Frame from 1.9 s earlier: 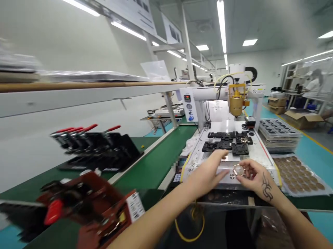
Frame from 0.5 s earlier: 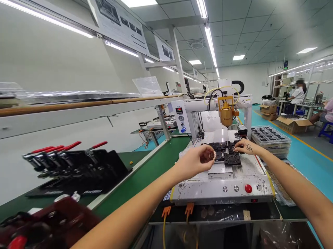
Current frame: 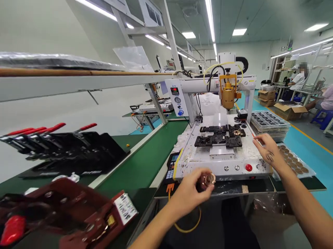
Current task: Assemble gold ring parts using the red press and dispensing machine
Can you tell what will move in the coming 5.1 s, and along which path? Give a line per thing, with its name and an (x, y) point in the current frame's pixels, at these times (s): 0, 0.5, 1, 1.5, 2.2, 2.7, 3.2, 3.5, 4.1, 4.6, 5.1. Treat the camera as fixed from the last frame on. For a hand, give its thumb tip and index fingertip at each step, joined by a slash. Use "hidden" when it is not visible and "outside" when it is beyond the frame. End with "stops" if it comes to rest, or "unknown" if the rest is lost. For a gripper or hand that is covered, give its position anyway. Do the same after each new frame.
gold ring part: (209, 179) (222, 214) (210, 206) (210, 207) (207, 206) (201, 217) (200, 219) (201, 220) (203, 223) (206, 223) (198, 218)
small brown disc: hidden hidden hidden hidden (226, 199) (222, 210) (222, 216) (218, 216) (206, 224) (208, 225) (199, 222)
left hand: (213, 187)/(215, 179) (224, 225)/(226, 212) (212, 216)/(215, 203) (212, 214)/(214, 205) (213, 214)/(209, 201) (198, 215)/(206, 206) (198, 219)/(205, 207) (198, 219)/(206, 208) (200, 224)/(208, 210) (203, 225)/(210, 212) (199, 225)/(195, 199)
right hand: (252, 141)/(253, 141) (235, 192)/(231, 191) (216, 196)/(213, 195) (225, 212)/(220, 214) (225, 196)/(229, 198) (221, 204)/(227, 211) (221, 209)/(229, 219) (217, 210)/(224, 220) (208, 217)/(214, 226) (210, 217)/(215, 226) (204, 221)/(200, 221)

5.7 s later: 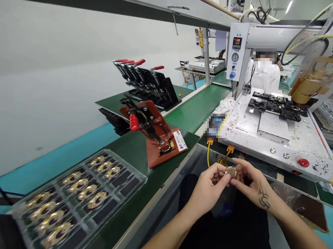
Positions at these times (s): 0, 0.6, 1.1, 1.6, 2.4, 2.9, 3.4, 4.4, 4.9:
gold ring part: (231, 172) (208, 151) (183, 143) (169, 144) (165, 149) stops
gold ring part: (165, 149) (165, 149) (165, 149) (162, 148) outside hidden hidden hidden hidden
gold ring part: (97, 200) (97, 200) (97, 200) (97, 200) (97, 200) (97, 200) (97, 200) (196, 160) (265, 154)
small brown disc: (231, 172) (207, 151) (183, 143) (169, 144) hidden hidden hidden hidden hidden
red-handled press lever: (134, 122) (133, 130) (118, 75) (124, 75) (132, 76) (145, 121) (133, 120) stops
left hand: (232, 174)/(230, 177) (136, 128)/(141, 139) (89, 71)/(93, 73) (167, 152)/(168, 147) outside unknown
right hand: (232, 179)/(229, 165) (210, 157)/(204, 148) (184, 148)/(181, 143) (172, 146)/(172, 145) (155, 112)/(164, 117) (126, 136)/(115, 130) unknown

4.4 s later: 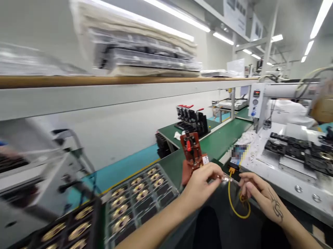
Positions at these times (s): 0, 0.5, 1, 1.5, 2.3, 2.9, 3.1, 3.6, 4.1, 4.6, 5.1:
gold ring part: hidden outside (330, 152) outside (292, 161) (285, 219) (285, 225) (263, 201) (261, 203) (268, 199) (265, 199)
gold ring part: (225, 178) (282, 182) outside outside (322, 150) (320, 144) stops
clear film strip with discs: hidden hidden hidden hidden (279, 198) (279, 198) (280, 204) (271, 198) (284, 205) (282, 203) (270, 193)
left hand: (221, 177)/(222, 176) (277, 182)/(286, 183) (327, 156)/(322, 151) outside/(327, 147) (277, 168)/(282, 161) (279, 233)/(288, 225) (282, 240)/(288, 230) (262, 214)/(263, 206) (260, 217)/(262, 211) (271, 212)/(270, 206) (269, 213)/(263, 200)
right hand: (245, 186)/(238, 177) (279, 190)/(278, 177) outside outside (318, 151)/(318, 151) outside (308, 215)/(302, 211) (267, 200)/(263, 194) (267, 212)/(261, 211) (297, 222)/(292, 220) (288, 207)/(283, 206)

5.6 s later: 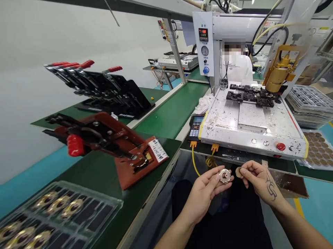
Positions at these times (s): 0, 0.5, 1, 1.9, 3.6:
gold ring part: (225, 176) (227, 179) (227, 180) (222, 172) (157, 156)
small brown disc: (239, 172) (234, 179) (228, 182) (222, 172) (160, 154)
left hand: (222, 174)/(225, 168) (224, 179)/(228, 169) (225, 182)/(229, 170) (220, 175)/(215, 162) outside
right hand: (240, 168)/(241, 173) (237, 175)/(241, 182) (232, 177)/(235, 184) (223, 171)/(224, 173) (161, 160)/(158, 153)

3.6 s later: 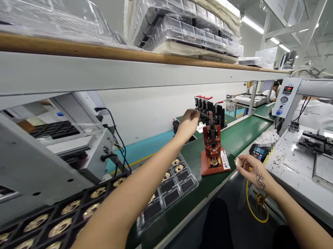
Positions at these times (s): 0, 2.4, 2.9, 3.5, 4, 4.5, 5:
gold ring part: (239, 162) (215, 162) stops
gold ring part: (151, 199) (151, 199) (150, 199) (186, 174) (306, 193) outside hidden
left hand: (200, 113)/(201, 114) (70, 224)/(68, 223) (152, 202)/(144, 205) (187, 174)/(184, 178) (299, 192)/(293, 196) outside outside

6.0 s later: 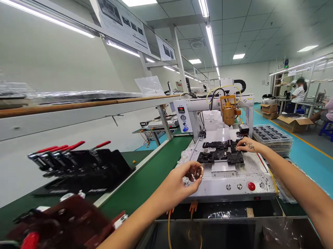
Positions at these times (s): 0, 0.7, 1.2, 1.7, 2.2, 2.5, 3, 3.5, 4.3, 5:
gold ring part: (198, 172) (232, 222) (235, 230) (240, 234) (237, 235) (237, 222) (233, 224) (233, 221) (215, 238) (217, 243)
gold ring part: (238, 146) (226, 148) stops
small brown disc: hidden hidden hidden hidden hidden hidden hidden (249, 210) (230, 235) (217, 245)
clear film strip with discs: (221, 210) (221, 210) (222, 215) (224, 215) (223, 213) (223, 207) (232, 207) (212, 211) stops
left hand: (199, 178)/(203, 172) (233, 237)/(234, 223) (235, 240)/(237, 224) (239, 245)/(243, 225) outside/(241, 233) (237, 231)/(241, 215) (233, 232)/(235, 222) (235, 229)/(234, 217) (211, 237)/(218, 225) (212, 243)/(220, 229)
right hand: (236, 148)/(238, 148) (267, 188)/(273, 189) (247, 212)/(241, 210) (244, 221)/(239, 214) (254, 242)/(245, 239) (251, 234)/(245, 232) (253, 215)/(252, 217) (249, 210)/(248, 205) (230, 227)/(238, 240) (220, 237)/(226, 248)

